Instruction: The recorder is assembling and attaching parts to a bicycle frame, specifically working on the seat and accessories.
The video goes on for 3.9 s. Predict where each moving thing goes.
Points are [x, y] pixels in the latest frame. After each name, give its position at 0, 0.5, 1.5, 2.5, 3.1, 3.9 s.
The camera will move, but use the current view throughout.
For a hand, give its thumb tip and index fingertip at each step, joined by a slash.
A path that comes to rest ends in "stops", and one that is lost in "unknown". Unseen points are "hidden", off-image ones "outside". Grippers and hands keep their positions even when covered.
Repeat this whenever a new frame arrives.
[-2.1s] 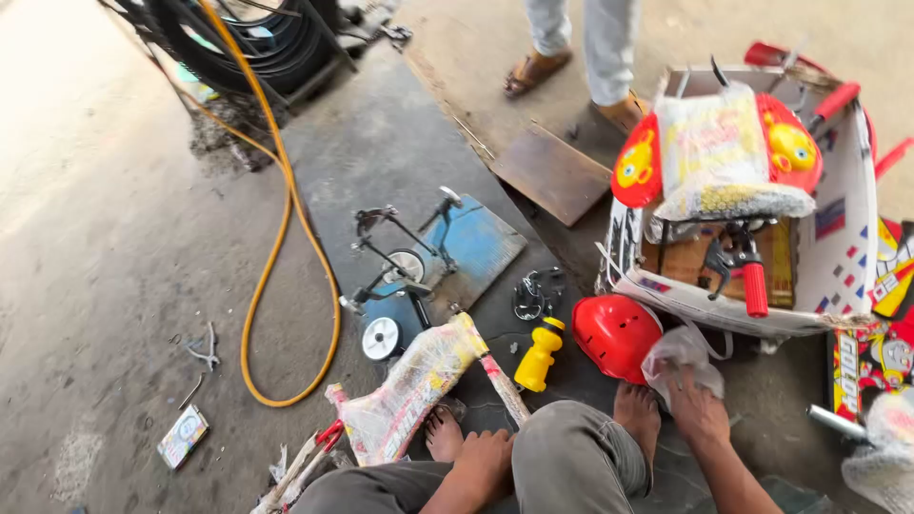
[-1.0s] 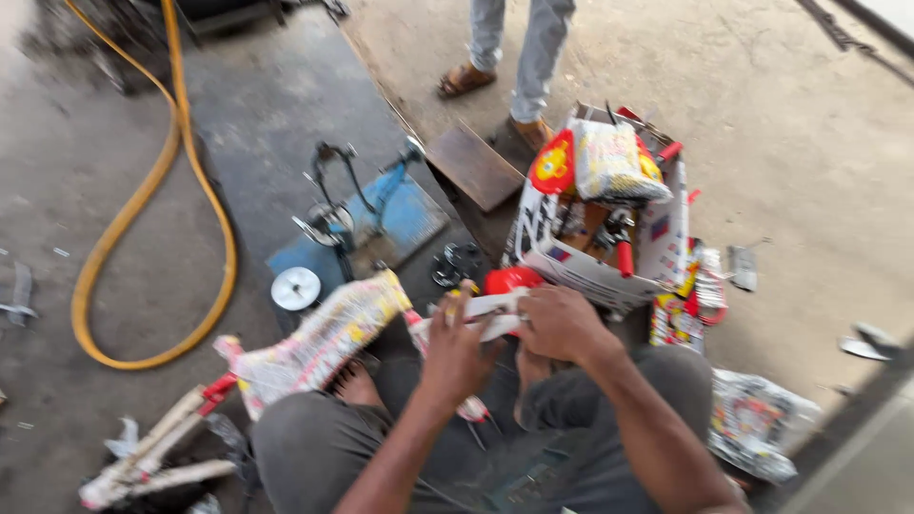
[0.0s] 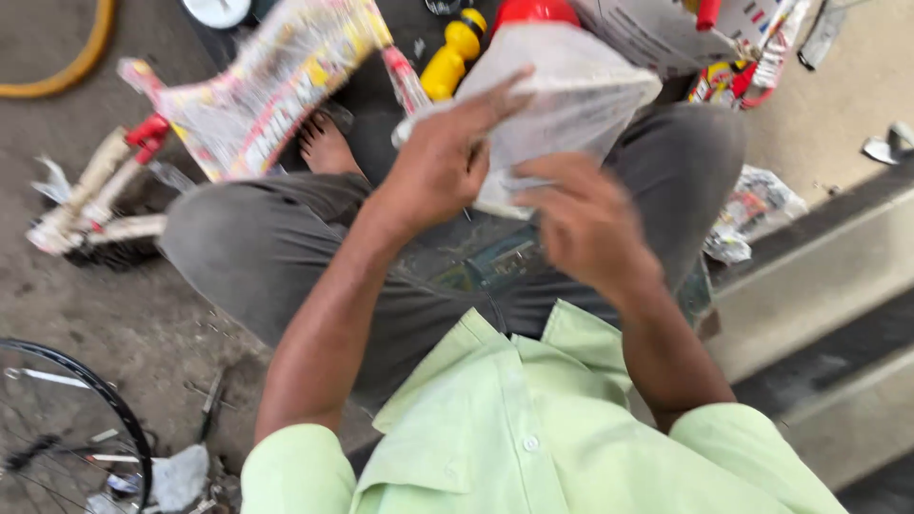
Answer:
translucent white plastic bag of hardware: [550, 107] [540, 191] [555, 156] [708, 181] [785, 294] [772, 276]
metal bracket with ring collar: hidden hidden [601, 190] hidden [889, 392] hidden
left hand: [475, 149]/[527, 91] [475, 196]/[539, 140] [475, 189]/[534, 121] [674, 355]/[837, 267] [698, 323]/[775, 267] [696, 338]/[775, 298]
right hand: [549, 209]/[522, 199] [462, 207]/[455, 190] [607, 194]/[599, 195] [579, 194]/[568, 184] [843, 359]/[845, 348] [737, 334]/[731, 325]

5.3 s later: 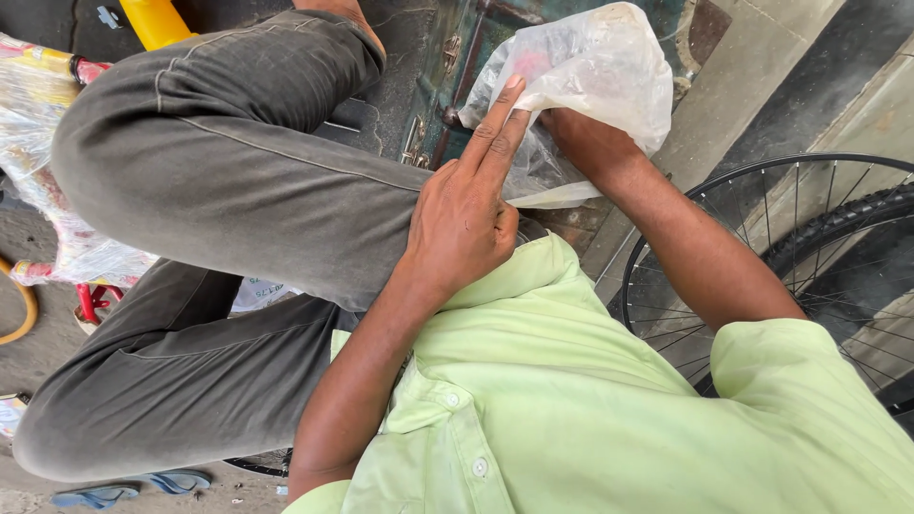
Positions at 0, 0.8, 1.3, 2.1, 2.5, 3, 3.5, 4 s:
translucent white plastic bag of hardware: [578, 89] [581, 78] [576, 78] [567, 82] [576, 86] [576, 93] [551, 71] [553, 88]
left hand: [491, 209]/[517, 107] [480, 192]/[494, 82] [481, 185]/[478, 83] [479, 192]/[497, 78] [476, 177]/[481, 67] [473, 162]/[475, 59] [555, 192]/[566, 164] [485, 165]/[508, 75]
right hand: [545, 108]/[541, 80] [546, 70]/[543, 60] [519, 109]/[537, 104] [534, 80]/[530, 47] [539, 86]/[536, 54] [548, 110]/[556, 85] [547, 77]/[545, 59] [539, 51]/[557, 46]

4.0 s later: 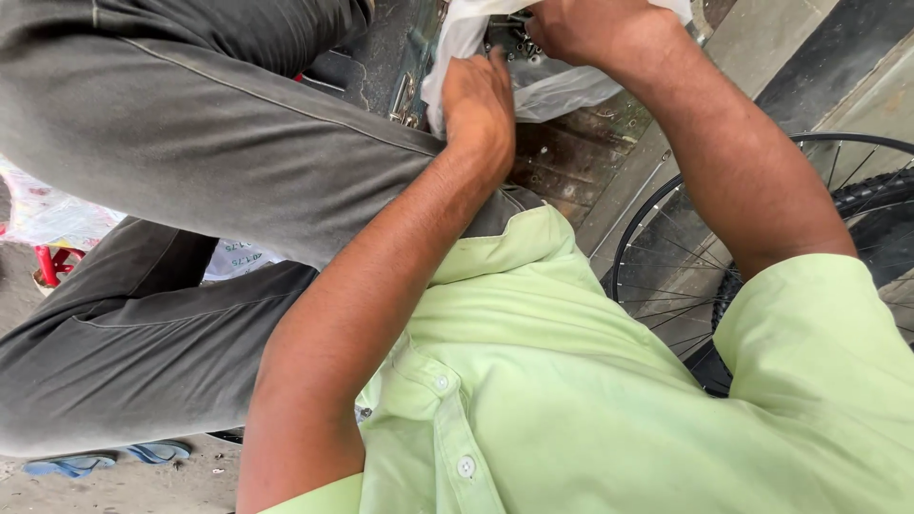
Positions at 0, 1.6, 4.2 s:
translucent white plastic bag of hardware: [550, 60] [564, 20] outside
left hand: [477, 139]/[503, 44] [484, 108]/[480, 67] [487, 99]/[486, 24]
right hand: [536, 21]/[555, 17] outside outside

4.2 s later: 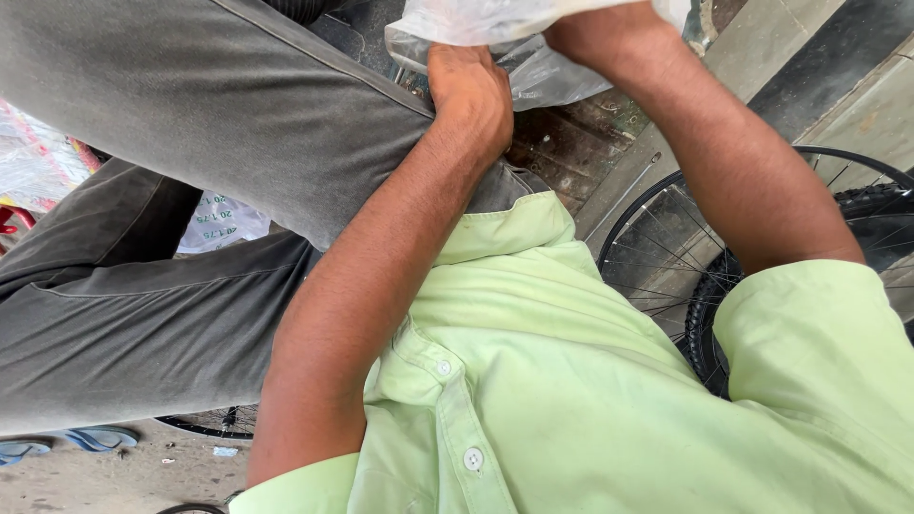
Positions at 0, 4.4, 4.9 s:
translucent white plastic bag of hardware: [528, 40] [562, 1] [563, 7]
left hand: [480, 125]/[485, 57] [533, 161]/[535, 122] [523, 160]/[530, 123]

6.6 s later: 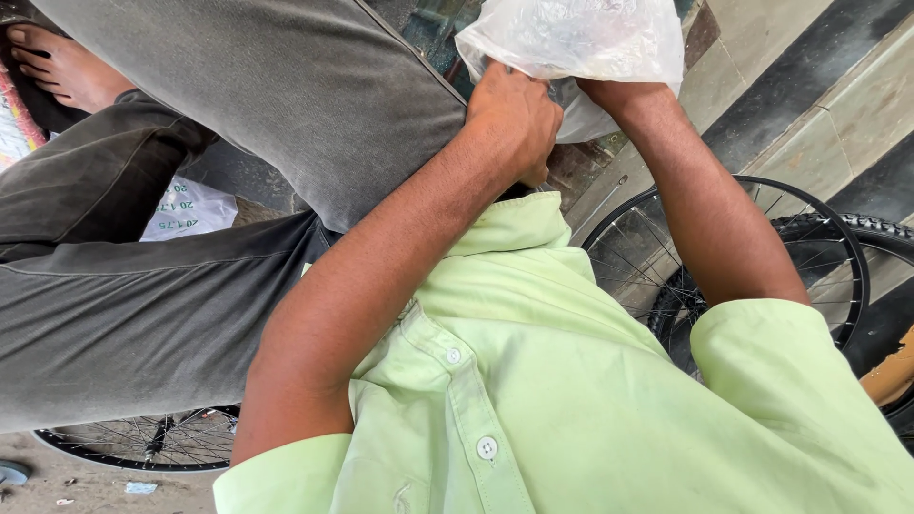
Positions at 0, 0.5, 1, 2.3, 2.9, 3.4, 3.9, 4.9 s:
translucent white plastic bag of hardware: [578, 50] [571, 51] [572, 104] [559, 100] [567, 112] [579, 189] [539, 132] [546, 179]
left hand: [522, 173]/[528, 117] [531, 176]/[527, 128] [541, 215]/[527, 165] [545, 231]/[527, 186] [542, 203]/[529, 147] [549, 216]/[551, 203] [480, 223]/[488, 205] [131, 267]/[168, 247]
right hand: [578, 46]/[576, 25] [557, 52]/[554, 32] outside [542, 112]/[547, 103] [569, 107]/[565, 101] [539, 129]/[547, 106] [576, 101]/[584, 79] [183, 324]/[170, 323]

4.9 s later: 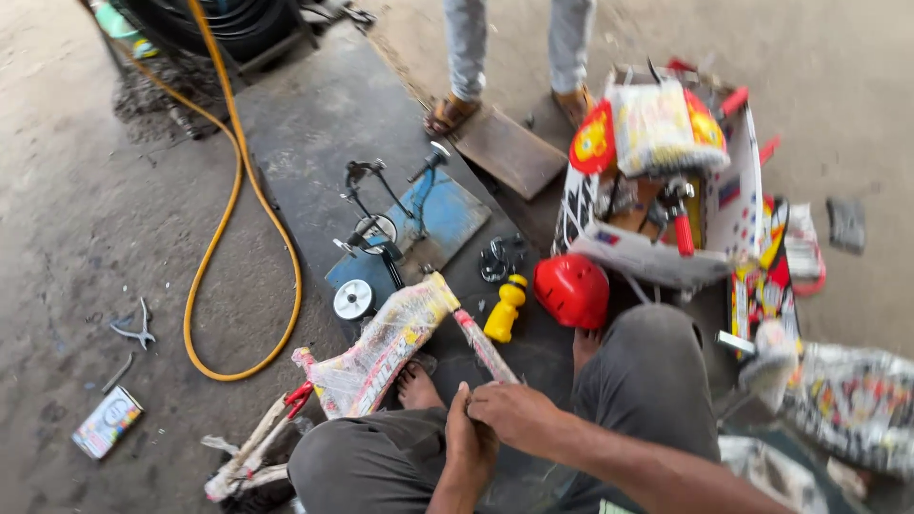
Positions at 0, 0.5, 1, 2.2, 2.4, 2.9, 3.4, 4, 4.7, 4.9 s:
metal bracket with ring collar: hidden hidden hidden hidden [579, 398] [475, 409] outside [465, 448] outside outside
red helmet-shaped plastic basket: [571, 290] [571, 290] [571, 290] [571, 290] [571, 290] [571, 290] [571, 290] [562, 277] [465, 318] [502, 264]
left hand: [462, 387]/[487, 388] [480, 396]/[498, 409] [491, 399]/[500, 397] [493, 398]/[511, 394] [503, 390]/[526, 403] [472, 399]/[467, 414] [421, 384]/[418, 387] [448, 468]/[432, 442] [602, 507]/[581, 511] [604, 506]/outside
right hand: [487, 422]/[479, 419] [595, 324]/[599, 316] outside unknown

